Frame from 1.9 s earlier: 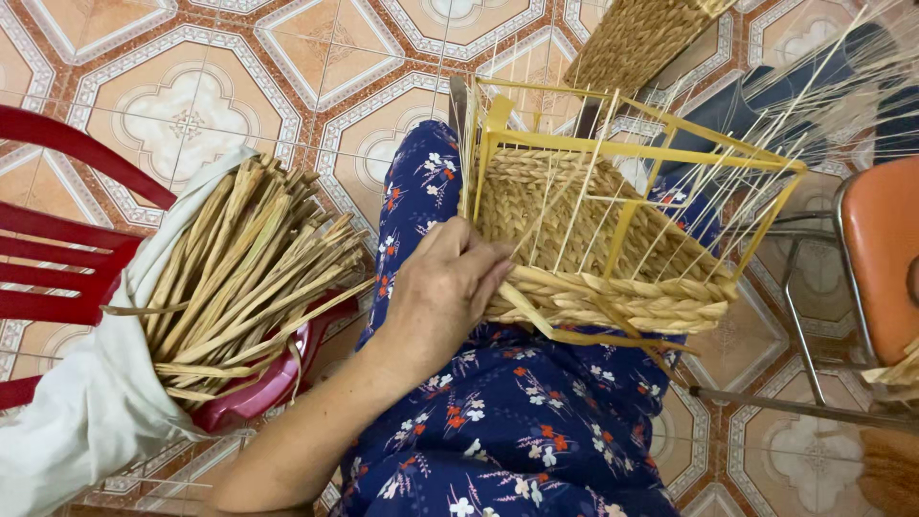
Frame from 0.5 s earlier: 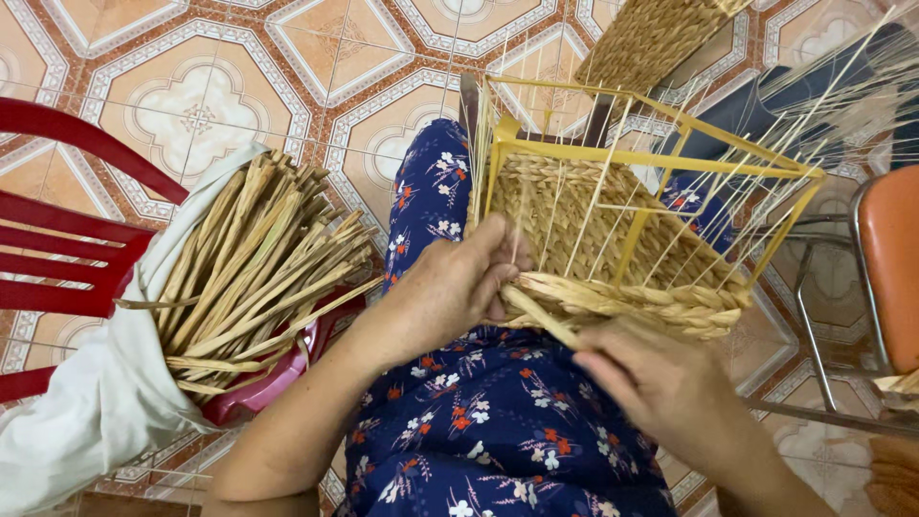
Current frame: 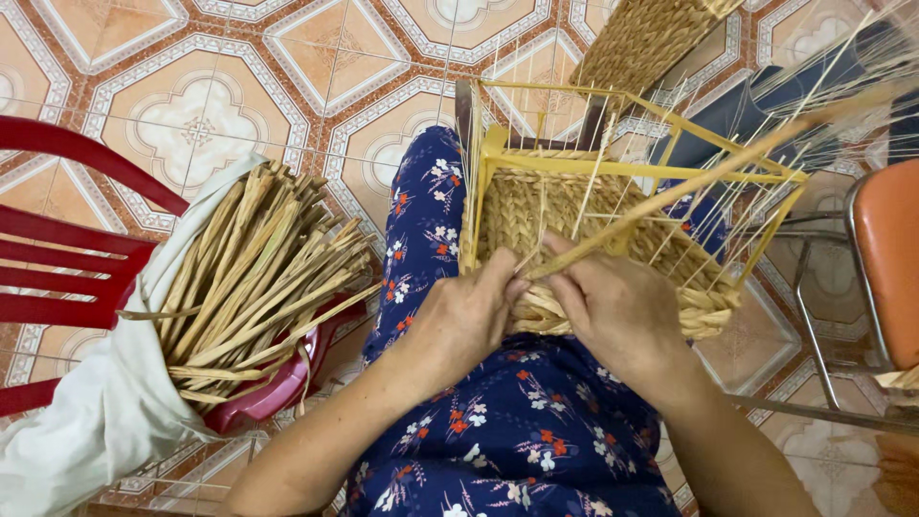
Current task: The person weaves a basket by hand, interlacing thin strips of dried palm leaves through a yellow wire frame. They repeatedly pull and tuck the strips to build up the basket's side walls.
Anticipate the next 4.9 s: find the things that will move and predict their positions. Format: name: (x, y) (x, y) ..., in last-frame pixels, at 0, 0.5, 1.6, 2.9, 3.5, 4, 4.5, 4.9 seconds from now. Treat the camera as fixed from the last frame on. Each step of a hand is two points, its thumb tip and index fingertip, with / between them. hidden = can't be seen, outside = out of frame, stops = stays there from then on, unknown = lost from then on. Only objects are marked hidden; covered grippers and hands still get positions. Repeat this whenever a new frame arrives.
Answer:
brownish dried leaf strip: (689, 187) (734, 307) (714, 335) (711, 314) (617, 390) (611, 382) stops
long pale dried leaf strip: (600, 346) (600, 346) (600, 346) (626, 248) (618, 326) stops
left hand: (523, 280)/(507, 279) (538, 276)/(534, 271) (473, 173)/(461, 124) (545, 291)/(525, 287) (555, 280)/(551, 279) (488, 191)/(495, 171) (481, 158)/(480, 145) (480, 158)/(485, 150)
right hand: (556, 276)/(546, 251) (585, 310)/(596, 274) (618, 308)/(624, 292) (570, 277)/(565, 249) (639, 319)/(639, 285) (628, 314)/(633, 296) stops

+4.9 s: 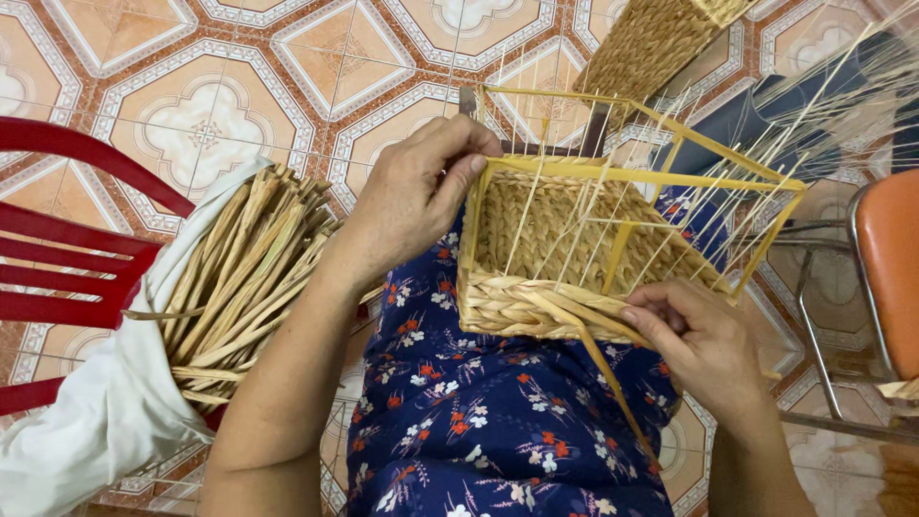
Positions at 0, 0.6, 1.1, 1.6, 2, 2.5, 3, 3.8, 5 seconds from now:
brownish dried leaf strip: (612, 385) (612, 385) (615, 349) (654, 317) (722, 220) (728, 304) (717, 275) (757, 291) hidden
long pale dried leaf strip: (617, 325) (644, 319) (651, 320) (634, 329) (772, 256) (689, 393) (759, 375) (631, 358) (790, 237)
left hand: (482, 160)/(487, 152) (497, 230)/(499, 206) (552, 269)/(548, 253) (572, 302)/(578, 287) (563, 290)/(548, 285) (578, 282)/(575, 271) (580, 284)/(568, 278) (551, 265)/(558, 253) (588, 306)/(575, 287)
right hand: (630, 313)/(636, 298) (659, 317)/(663, 303) (592, 343)/(607, 319) (648, 335)/(634, 312) (596, 308)/(596, 272) (609, 343)/(609, 322) (628, 328)/(624, 314) (646, 325)/(656, 308) (616, 291)/(610, 269)

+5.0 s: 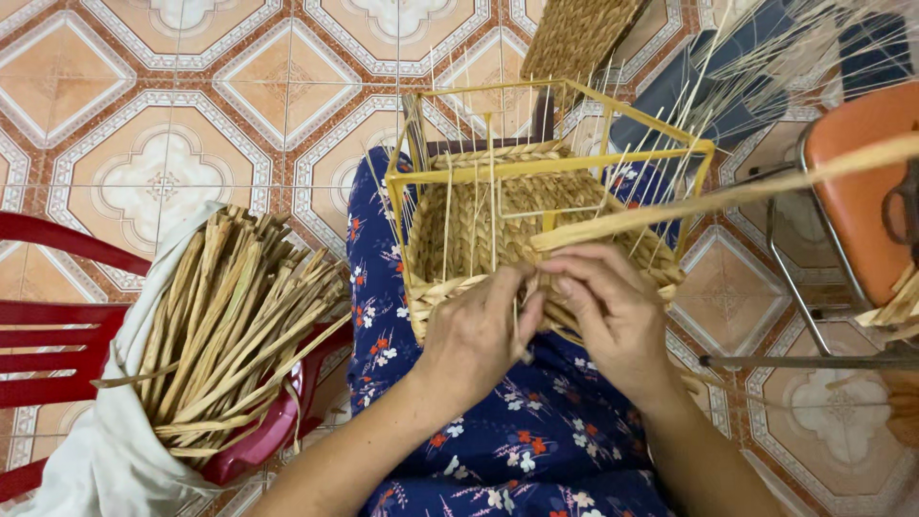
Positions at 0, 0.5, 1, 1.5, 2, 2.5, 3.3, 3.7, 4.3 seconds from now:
yellow wire-frame woven basket: (534, 218) (542, 208) (548, 210) (539, 214) (543, 207) (535, 209) (527, 204) stops
brownish dried leaf strip: hidden (628, 329) (628, 329) (628, 329) (628, 329) (627, 314) (648, 259) (644, 218) (647, 282)
long pale dried leaf strip: (718, 198) (432, 285) (430, 226) (539, 234) (742, 279) (684, 290) (742, 307) (666, 273) (617, 327)
left hand: (541, 297)/(526, 281) (527, 251)/(530, 253) (463, 247)/(480, 224) (452, 249)/(448, 210) (508, 295)/(526, 271) (533, 276)/(555, 236) (559, 279)/(550, 264) (560, 269)/(550, 263) (570, 268)/(587, 251)
right hand: (568, 278)/(559, 257) (587, 225)/(574, 215) (616, 240)/(606, 237) (666, 282)/(653, 268) (785, 298)/(751, 287) (609, 320)/(595, 288) (573, 256)/(573, 238) (635, 273)/(627, 266) (613, 295)/(629, 273)

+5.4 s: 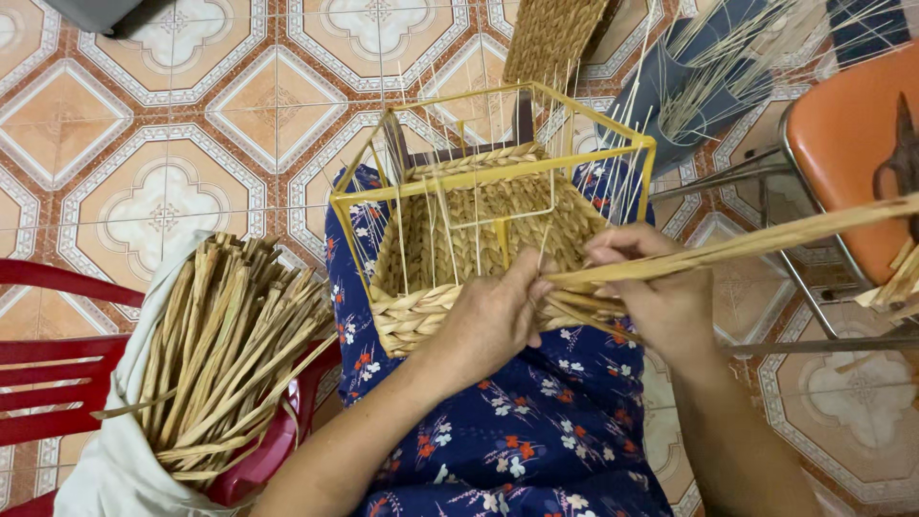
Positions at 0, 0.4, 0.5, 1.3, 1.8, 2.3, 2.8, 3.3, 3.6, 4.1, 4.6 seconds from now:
brownish dried leaf strip: (596, 309) (630, 367) (643, 372) (612, 303) (633, 257) (661, 271) (635, 263) (658, 267) (625, 263) (645, 356) (664, 348)
long pale dried leaf strip: (732, 246) (748, 195) (706, 242) (637, 278) (739, 342) (643, 346) (632, 323) (755, 302) (758, 168) (769, 194) (650, 265)
left hand: (552, 281)/(547, 277) (565, 268)/(557, 265) (569, 274)/(569, 260) (567, 294)/(569, 251) (573, 278)/(559, 276) (583, 270)/(582, 253) (569, 252)/(577, 239) (589, 271)/(592, 256) (587, 256)/(575, 253) (596, 251)/(589, 245) (608, 241)/(607, 242)
right hand: (600, 253)/(594, 248) (628, 290)/(626, 255) (632, 285)/(638, 246) (608, 320)/(614, 288) (599, 273)/(593, 247) (606, 289)/(615, 258) (638, 279)/(651, 266) (644, 306)/(647, 286) (626, 270)/(617, 246) (635, 268)/(626, 257) (663, 262)/(664, 256)

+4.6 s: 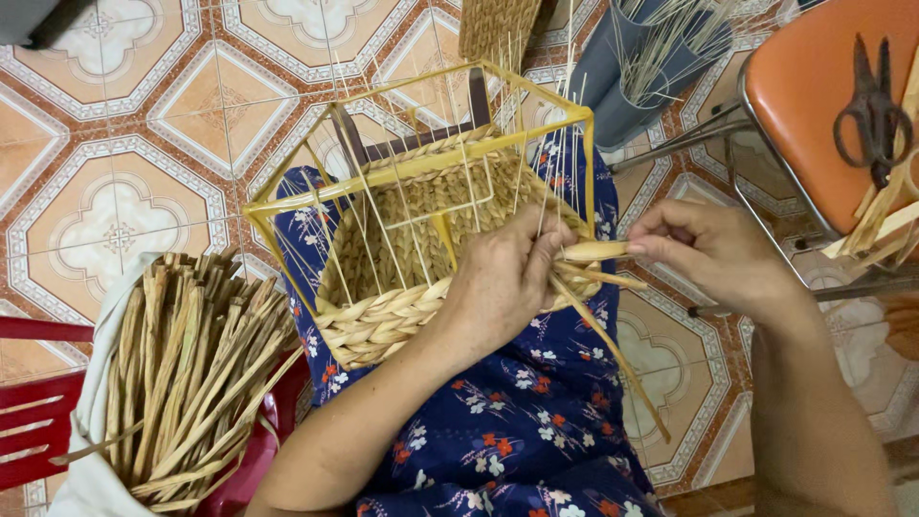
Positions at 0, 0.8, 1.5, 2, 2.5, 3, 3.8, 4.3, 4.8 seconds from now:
brownish dried leaf strip: (615, 352) (594, 290) (604, 163) (563, 161) (667, 178) (695, 261) (589, 284) (581, 292) (607, 299)
long pale dried leaf strip: (617, 250) (617, 248) (606, 251) (600, 252) (616, 251) (618, 270) (697, 155) (573, 98) (553, 197)
left hand: (564, 234)/(564, 235) (557, 272)/(565, 222) (577, 247)/(555, 244) (571, 237)/(568, 228) (597, 262)/(600, 228) (608, 257)/(602, 241) (571, 251)/(584, 230) (564, 209)/(559, 183) (557, 261)/(541, 194)
right hand: (629, 247)/(630, 239) (612, 298)/(612, 271) (591, 235)/(586, 217) (593, 221)/(593, 178) (621, 207)/(621, 199) (640, 256)/(651, 228) (589, 221)/(593, 207) (593, 238)/(604, 193) (593, 248)/(599, 209)

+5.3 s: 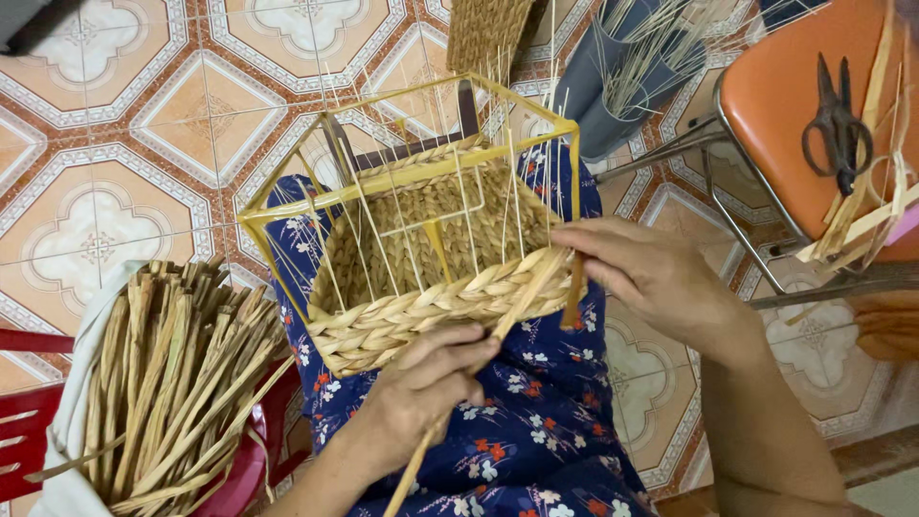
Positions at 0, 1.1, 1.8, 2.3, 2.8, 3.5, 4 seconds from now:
yellow wire-frame woven basket: (428, 223) (427, 224) (416, 220) (423, 225) (427, 226) (449, 226) (469, 220)
long pale dried leaf strip: (485, 352) (456, 373) stops
left hand: (479, 378)/(481, 384) (499, 272)/(486, 259) (480, 276)/(463, 276) (487, 282)/(468, 284) (473, 302)/(465, 295) (392, 425)/(387, 402) (353, 419)/(350, 398)
right hand: (578, 267)/(555, 234) (561, 247)/(562, 231) (543, 218)/(558, 210) (537, 215)/(551, 205) (560, 188)/(568, 160) (579, 228)/(589, 192) (589, 225)/(598, 197)

